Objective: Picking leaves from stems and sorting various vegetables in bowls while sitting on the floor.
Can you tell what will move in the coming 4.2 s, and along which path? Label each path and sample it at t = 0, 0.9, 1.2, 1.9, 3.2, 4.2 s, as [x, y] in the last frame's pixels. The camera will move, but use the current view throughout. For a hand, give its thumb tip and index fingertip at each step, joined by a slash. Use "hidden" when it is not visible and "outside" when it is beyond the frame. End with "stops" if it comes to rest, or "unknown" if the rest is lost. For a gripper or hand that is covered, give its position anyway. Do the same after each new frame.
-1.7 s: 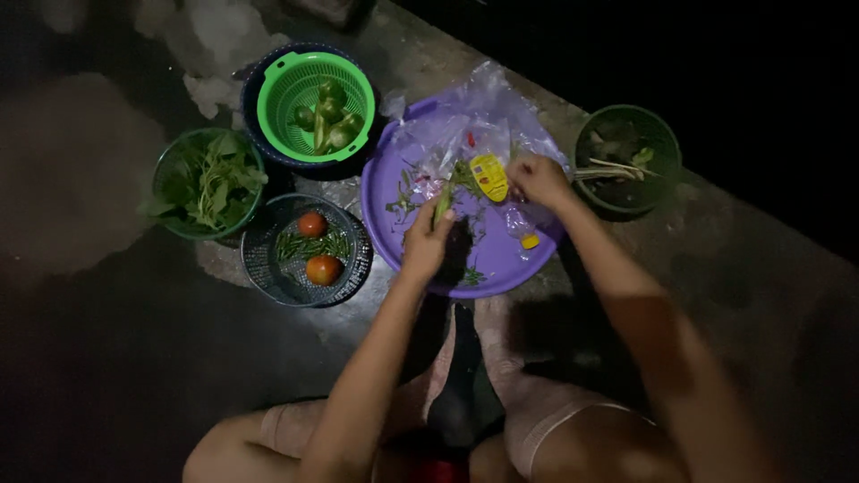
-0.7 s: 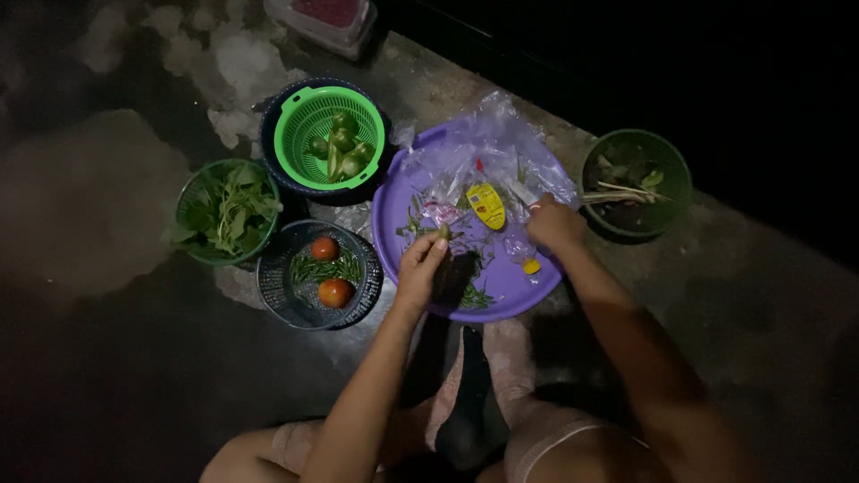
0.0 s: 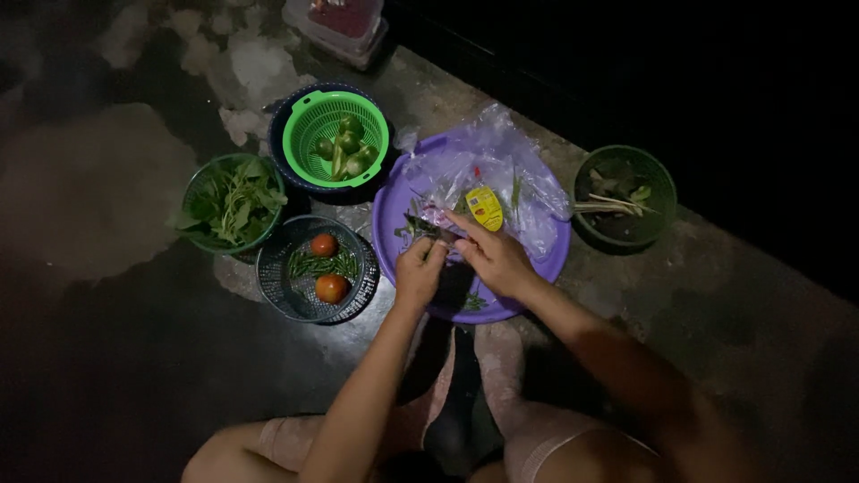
long pale green gourd: [439, 244] [442, 247] [437, 242] hidden [290, 149] [290, 149]
small red-handled knife: [438, 231] [437, 237] [428, 232] [443, 223] [450, 177] outside
left hand: [443, 244]/[438, 256] [442, 245]/[435, 253] [440, 244]/[429, 251] [454, 242]/[448, 229] [423, 215]/[420, 182] outside
right hand: [460, 241]/[449, 212] [453, 250]/[445, 228] [447, 245]/[442, 226] [451, 225]/[455, 229] [454, 202]/[457, 178] outside

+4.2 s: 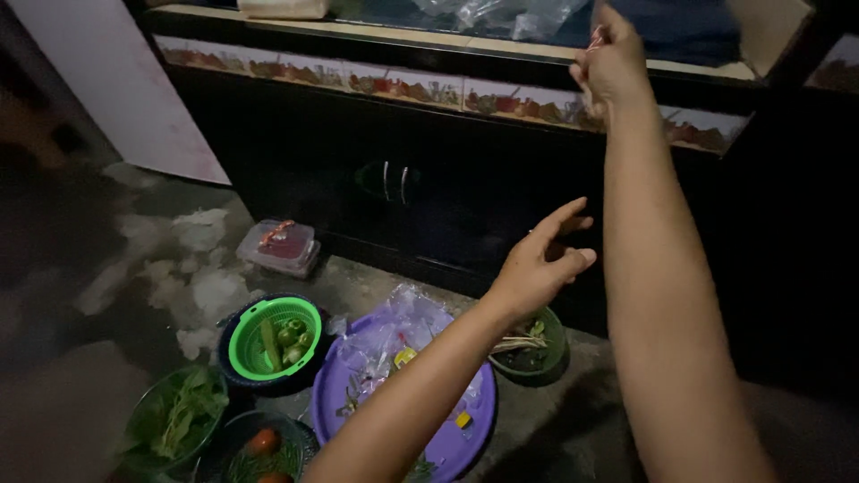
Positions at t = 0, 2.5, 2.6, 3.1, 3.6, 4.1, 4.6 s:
left hand: [589, 257]/[581, 200] outside outside [415, 433]/[415, 419] [399, 413]/[400, 409] [393, 418]/[392, 415] [368, 432]/[369, 430]
right hand: [586, 48]/[606, 4] [424, 412]/[426, 410] [431, 425]/[431, 421] [422, 439]/[421, 436] [403, 415]/[407, 412] [395, 413]/[397, 414] [415, 394]/[411, 395]

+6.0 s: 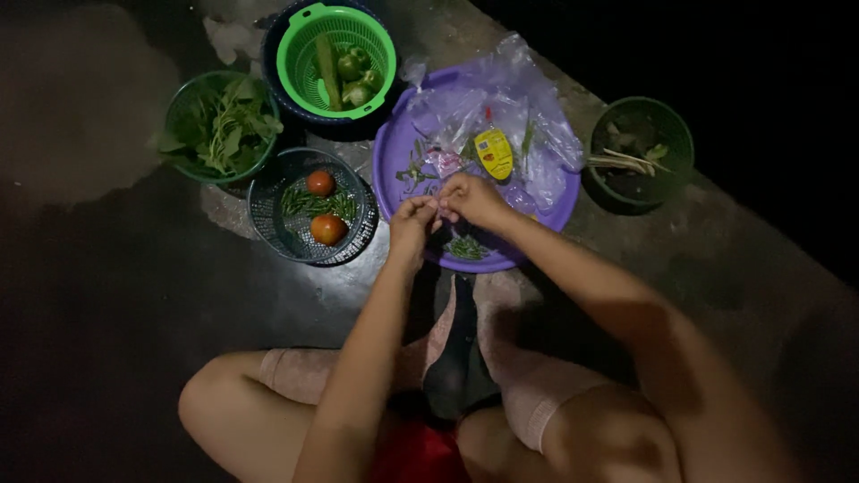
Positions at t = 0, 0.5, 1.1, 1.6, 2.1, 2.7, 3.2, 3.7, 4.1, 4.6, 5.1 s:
handful of small green chilies: hidden [419, 213] [414, 239] hidden hidden [400, 229] [407, 246] [419, 243] [415, 239] [409, 234] [411, 247]
left hand: [434, 202]/[435, 201] [416, 196]/[423, 199] [406, 225]/[415, 223] [432, 230]/[435, 222] [451, 212]/[454, 207] [397, 214]/[403, 214] [392, 229]/[408, 220] [413, 225]/[420, 219] [444, 209]/[447, 204] [404, 218]/[407, 217] [407, 227]/[416, 224]
right hand: [442, 198]/[442, 201] [466, 199]/[472, 202] [476, 241]/[473, 232] [464, 208]/[465, 213] [463, 204]/[463, 205] [473, 201]/[470, 198] [461, 231]/[465, 222] [450, 211]/[457, 217] [449, 201]/[450, 205] [483, 200]/[479, 200] [489, 224]/[484, 220]

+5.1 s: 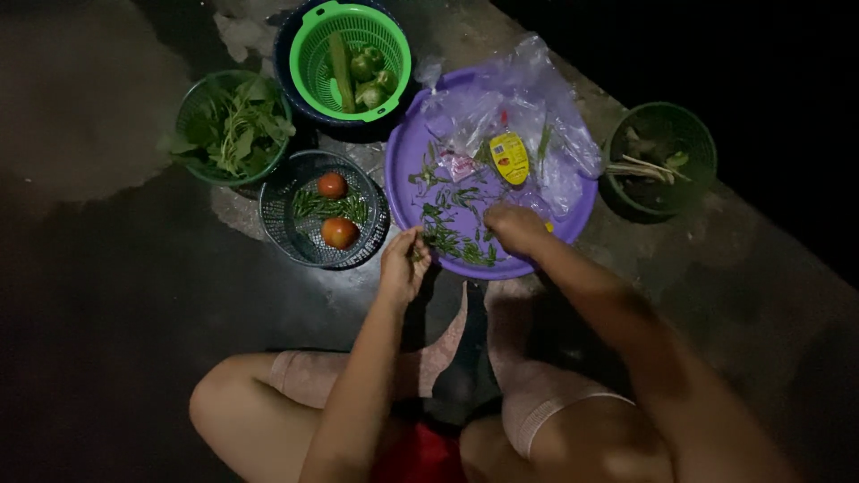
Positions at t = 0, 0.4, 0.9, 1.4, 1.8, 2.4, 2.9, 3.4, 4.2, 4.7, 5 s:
handful of small green chilies: [415, 252] [419, 247] [430, 244] [442, 242] [432, 236] [438, 237] [443, 238] [448, 244] [425, 242] [411, 241] [405, 261]
left hand: [411, 232]/[420, 229] [418, 230]/[426, 222] [447, 220]/[449, 216] [443, 216]/[450, 221] [426, 219]/[434, 217] [438, 212]/[440, 216] [446, 214]/[452, 217] [457, 221]/[460, 227] [457, 216]/[464, 224] [410, 224]/[414, 221] [406, 238]/[412, 237]
right hand: [495, 230]/[490, 225] [477, 234]/[486, 227] [462, 223]/[460, 220] [459, 220]/[457, 220] [458, 226]/[456, 229] [456, 219]/[453, 215] [464, 217]/[460, 218] [469, 227]/[468, 230] [473, 226]/[469, 228] [522, 171]/[522, 161] [490, 239]/[487, 235]

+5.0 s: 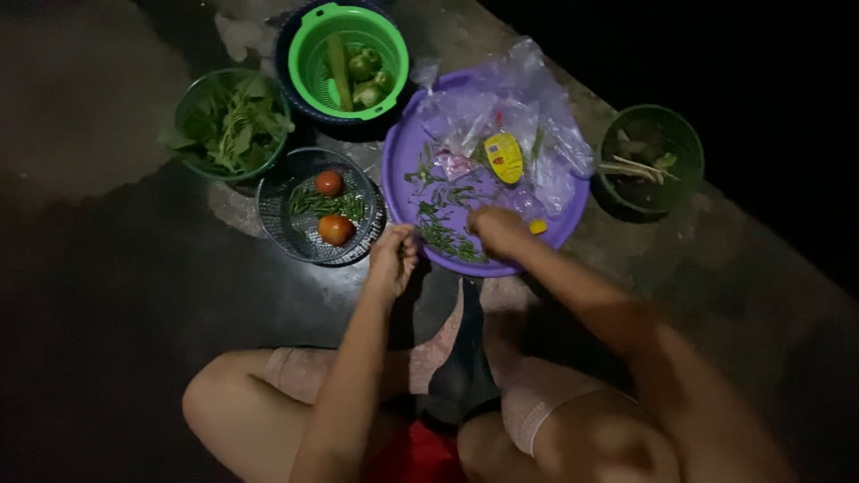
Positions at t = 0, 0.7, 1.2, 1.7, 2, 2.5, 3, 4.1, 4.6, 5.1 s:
handful of small green chilies: [401, 252] [405, 258] [404, 239] [398, 245] [401, 241] [423, 215] [425, 214] [398, 253] [427, 224] [426, 220]
left hand: [403, 229]/[408, 228] [400, 239]/[412, 235] [397, 220]/[411, 216] [391, 226]/[407, 223] [393, 223]/[408, 217] [421, 193]/[427, 190] [424, 192]/[431, 191] [393, 237]/[401, 234] [430, 202]/[433, 196] [438, 192]/[446, 203]
right hand: [485, 232]/[482, 229] [467, 234]/[467, 228] [419, 222]/[417, 219] [443, 238]/[441, 231] [443, 232]/[444, 231] [432, 185]/[431, 185] [437, 186]/[436, 188] [458, 228]/[461, 225] [451, 218]/[454, 216] [455, 210]/[454, 210]

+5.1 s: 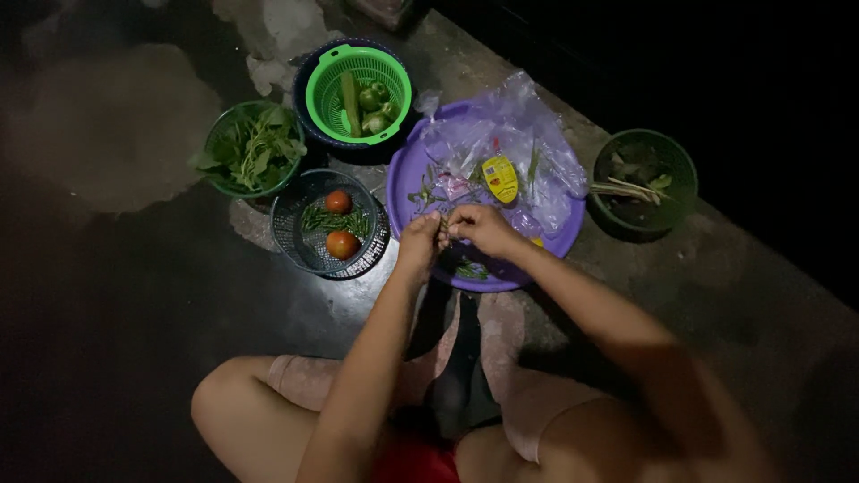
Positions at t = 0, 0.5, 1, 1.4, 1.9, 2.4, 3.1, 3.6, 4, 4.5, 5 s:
handful of small green chilies: [425, 239] [423, 235] [399, 257] [387, 276] [400, 270] [422, 221] [411, 232] [390, 265] [400, 271] [409, 254] [439, 240]
left hand: [437, 213]/[445, 224] [419, 216]/[427, 221] [384, 234]/[408, 237] [366, 256]/[391, 255] [387, 252]/[406, 251] [421, 198]/[426, 197] [403, 204]/[415, 213] [383, 249]/[390, 250] [390, 251]/[406, 252] [402, 236]/[416, 230] [439, 218]/[444, 217]
right hand: [452, 230]/[451, 230] [495, 214]/[495, 215] [476, 261]/[466, 255] [457, 269]/[460, 257] [454, 254]/[460, 249] [428, 199]/[429, 196] [431, 208]/[433, 215] [457, 244]/[453, 237] [457, 251]/[456, 247] [441, 222]/[438, 222] [449, 215]/[446, 216]

